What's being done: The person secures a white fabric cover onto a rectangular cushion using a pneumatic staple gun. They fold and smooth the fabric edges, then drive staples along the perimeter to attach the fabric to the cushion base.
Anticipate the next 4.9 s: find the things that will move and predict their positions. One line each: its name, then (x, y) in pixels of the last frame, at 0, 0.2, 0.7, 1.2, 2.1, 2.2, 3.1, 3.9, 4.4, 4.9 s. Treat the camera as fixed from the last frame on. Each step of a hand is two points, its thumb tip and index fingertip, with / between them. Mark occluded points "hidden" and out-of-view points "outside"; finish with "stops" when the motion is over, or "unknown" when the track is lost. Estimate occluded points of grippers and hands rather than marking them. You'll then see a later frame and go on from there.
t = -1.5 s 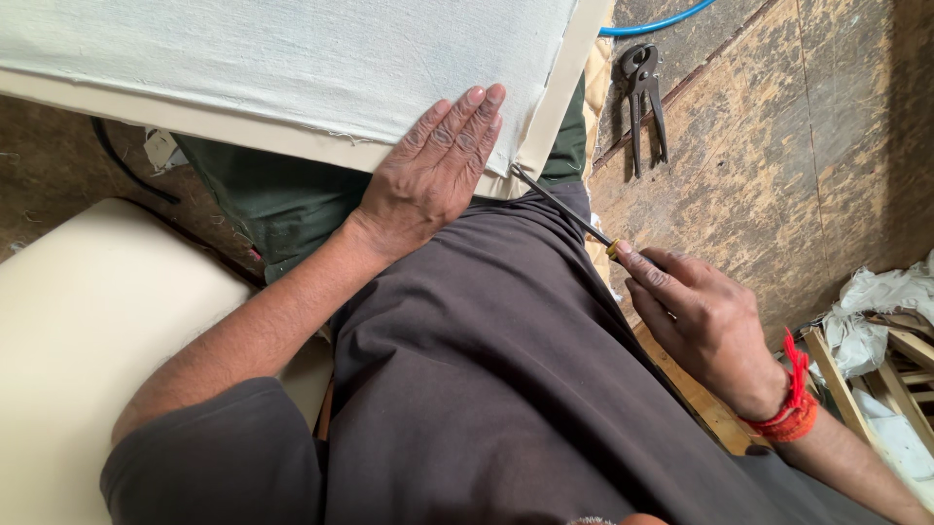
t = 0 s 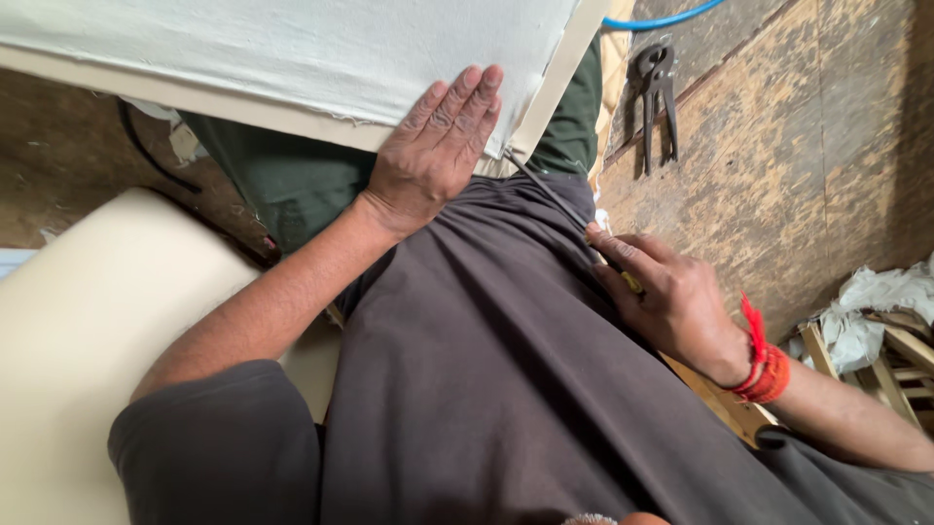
screwdriver with yellow and black handle: (587, 230) (570, 225) (558, 224) (551, 220) (544, 219) (544, 217) (544, 208) (575, 211) stops
left hand: (462, 118)/(496, 88) (461, 114)/(495, 87) (457, 114)/(498, 88) (457, 118)/(497, 93) (465, 117)/(501, 93) (464, 116)/(502, 94) (471, 119)/(505, 95) (489, 152)/(508, 137) stops
right hand: (602, 273)/(592, 234) (588, 265)/(583, 226) (577, 266)/(572, 233) (568, 259)/(561, 228) (549, 245)/(542, 253) (549, 250)/(542, 251) (564, 253)/(536, 233) (582, 225)/(592, 242) (585, 223)/(595, 243) (583, 221)/(600, 236)

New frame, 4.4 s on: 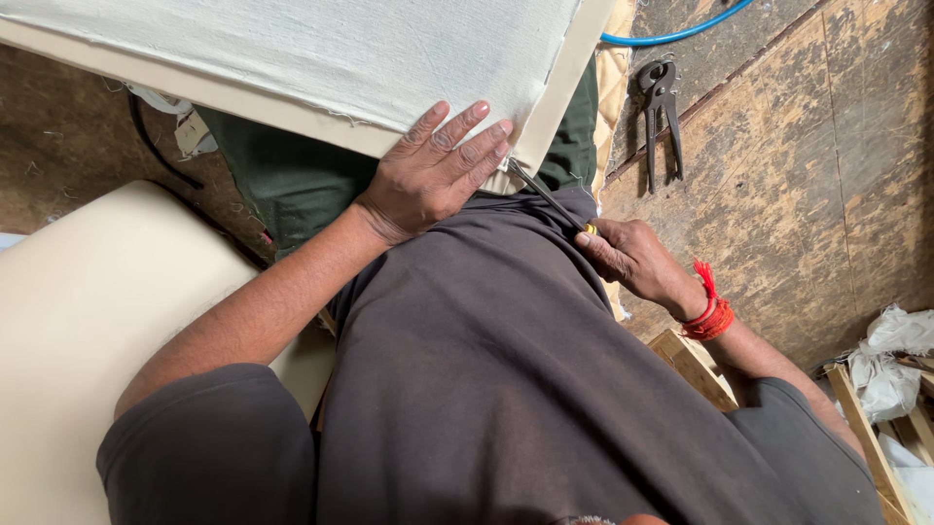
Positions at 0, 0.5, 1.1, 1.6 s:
right hand: (584, 236)/(595, 259) (581, 234)/(601, 251) (579, 230)/(601, 247) (594, 218)/(592, 257)

